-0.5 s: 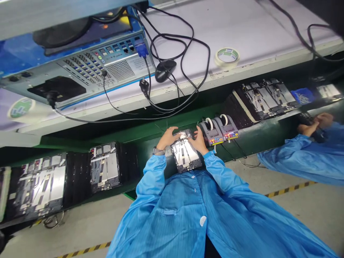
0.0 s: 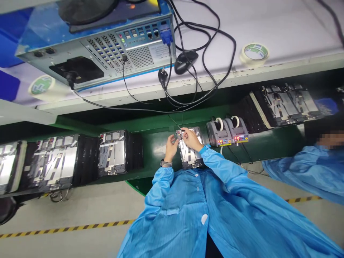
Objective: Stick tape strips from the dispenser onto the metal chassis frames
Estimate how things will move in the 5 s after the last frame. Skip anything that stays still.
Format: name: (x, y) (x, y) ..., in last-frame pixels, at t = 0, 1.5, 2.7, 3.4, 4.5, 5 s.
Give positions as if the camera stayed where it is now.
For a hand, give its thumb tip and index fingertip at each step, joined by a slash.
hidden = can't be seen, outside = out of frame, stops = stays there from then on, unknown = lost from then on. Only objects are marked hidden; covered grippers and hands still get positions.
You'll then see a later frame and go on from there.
small tape strip: (180, 128) (181, 140) (181, 140) (181, 136) hidden hidden
left hand: (177, 140)/(175, 135) (179, 137)/(175, 132) (179, 137)/(181, 135) (180, 136)/(180, 135) (180, 135)/(179, 133) (181, 155)/(172, 147)
right hand: (184, 137)/(180, 130) (184, 141)/(181, 138) (187, 138)/(182, 139) (188, 141)/(181, 136) (196, 139)/(194, 134) (195, 156)/(195, 148)

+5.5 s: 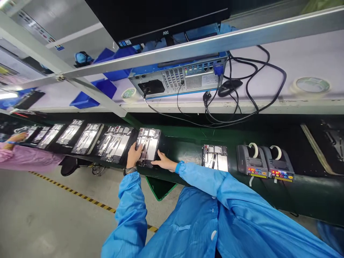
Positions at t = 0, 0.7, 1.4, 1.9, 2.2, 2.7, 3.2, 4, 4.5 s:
small tape strip: (251, 181) (251, 181) (251, 181) (251, 181) (251, 181) (254, 181) (255, 178) (210, 151) (209, 150)
right hand: (150, 163)/(158, 149) (186, 173)/(181, 168) (237, 174)/(232, 172) (245, 176)/(242, 174) (244, 177)/(241, 175) (254, 185)/(253, 185) (254, 176)/(253, 180) (212, 156)/(212, 157) (212, 156)/(211, 156)

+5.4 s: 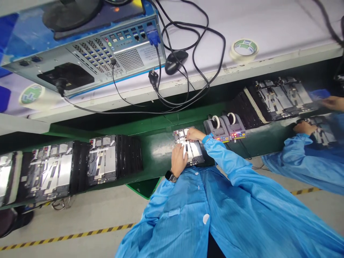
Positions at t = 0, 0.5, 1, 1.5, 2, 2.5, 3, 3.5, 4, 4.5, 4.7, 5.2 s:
small tape strip: hidden hidden hidden hidden hidden hidden (236, 141) (236, 141) (242, 145) (242, 141) (244, 142) (221, 127)
left hand: (185, 152)/(184, 145) (194, 155)/(191, 145) (194, 154)/(191, 145) (194, 154)/(191, 144) (194, 154)/(191, 144) (194, 155)/(191, 145) (189, 152)/(183, 143) (178, 143)/(174, 138) (176, 141)/(175, 140) (176, 142)/(175, 141) (177, 142)/(174, 140) (193, 134)/(193, 132)
right hand: (186, 140)/(188, 141) (190, 138)/(191, 139) (190, 138)/(190, 139) (191, 138)/(190, 139) (190, 138)/(190, 138) (182, 140)/(188, 137) (201, 138)/(204, 140) (237, 141)/(237, 145) (240, 145)/(241, 146) (236, 141)/(241, 143) (236, 141)/(243, 144) (211, 133)/(219, 125)

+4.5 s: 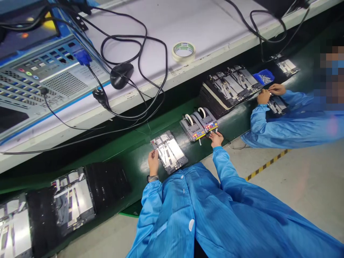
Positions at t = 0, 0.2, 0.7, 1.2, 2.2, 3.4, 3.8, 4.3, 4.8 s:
small tape strip: (217, 130) (218, 131) (191, 124) (161, 122) (160, 127) (171, 124) (153, 136) stops
left hand: (157, 151)/(156, 150) (157, 151)/(154, 149) (169, 138)/(170, 136) (168, 138)/(170, 138) (168, 137)/(164, 134) (162, 137)/(158, 136) (150, 150)/(147, 149) (155, 148)/(153, 148) (155, 149)/(154, 149)
right hand: (212, 132)/(217, 132) (212, 132)/(218, 133) (185, 132)/(190, 123) (170, 135)/(163, 122) (171, 136)/(162, 128) (170, 138)/(171, 125) (162, 144)/(155, 136) (161, 145)/(154, 137) (160, 145)/(154, 139)

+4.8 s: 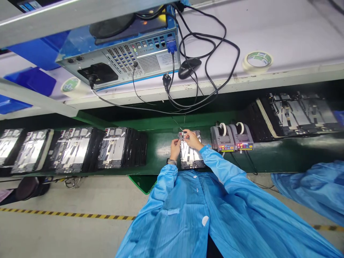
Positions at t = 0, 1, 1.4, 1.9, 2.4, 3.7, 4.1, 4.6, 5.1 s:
small tape strip: (182, 129) (182, 126) (183, 125) (186, 125) stops
right hand: (186, 139)/(183, 132) (187, 137)/(183, 128) (183, 135)/(182, 126) (186, 134)/(186, 127) stops

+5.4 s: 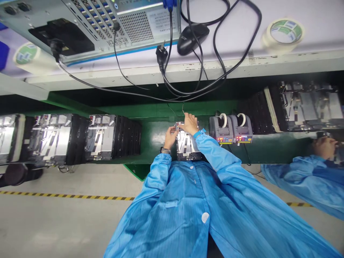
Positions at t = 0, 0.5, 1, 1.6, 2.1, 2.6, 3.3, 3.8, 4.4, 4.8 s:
small tape strip: (183, 111) (184, 111) (184, 114) (180, 132) (179, 133) (179, 133) (181, 134) (180, 128) hidden hidden
right hand: (180, 125)/(185, 115) (182, 126)/(185, 115) (183, 126)/(186, 116) (182, 133)/(180, 130) (183, 132)/(179, 130) (185, 129)/(180, 130) (182, 136)/(179, 135) (186, 134)/(179, 127) (189, 132)/(184, 130) (197, 145)/(198, 139)

